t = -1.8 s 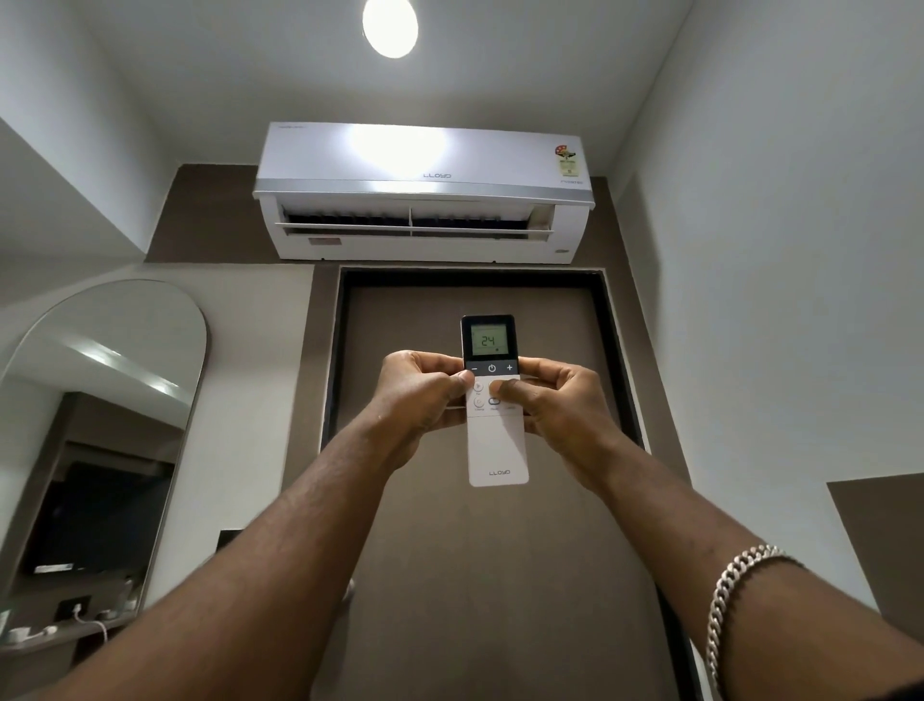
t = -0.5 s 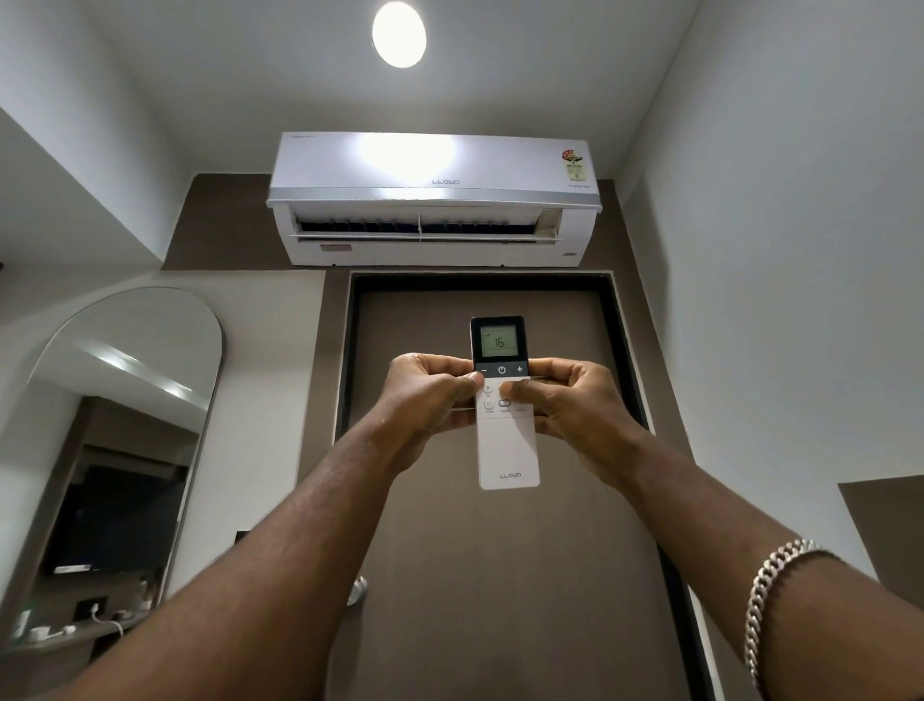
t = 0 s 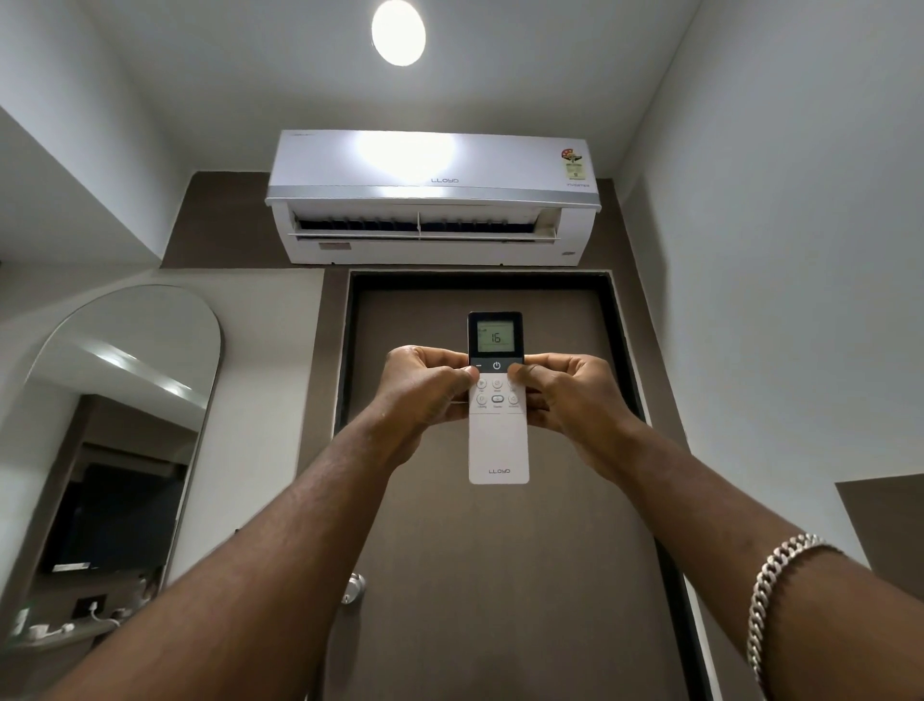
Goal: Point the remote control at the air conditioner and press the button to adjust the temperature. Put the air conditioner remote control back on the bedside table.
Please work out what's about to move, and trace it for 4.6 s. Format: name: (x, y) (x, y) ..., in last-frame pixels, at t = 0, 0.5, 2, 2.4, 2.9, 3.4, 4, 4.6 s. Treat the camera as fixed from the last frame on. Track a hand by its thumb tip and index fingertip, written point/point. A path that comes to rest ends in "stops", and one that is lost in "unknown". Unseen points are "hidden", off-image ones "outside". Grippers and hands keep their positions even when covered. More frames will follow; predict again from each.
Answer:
white air conditioner remote control: (497, 397) (502, 400) (490, 396) (490, 397) (501, 407) (617, 573) outside hidden
left hand: (480, 369)/(475, 368) (480, 375)/(476, 372) (470, 368)/(472, 368) (469, 371)/(472, 370) (481, 381)/(483, 380) (601, 554)/(603, 549) outside outside
right hand: (515, 364)/(511, 368) (518, 368)/(517, 374) (507, 364)/(506, 369) (507, 365)/(505, 368) (519, 376)/(517, 378) (639, 556)/(639, 550) outside unknown

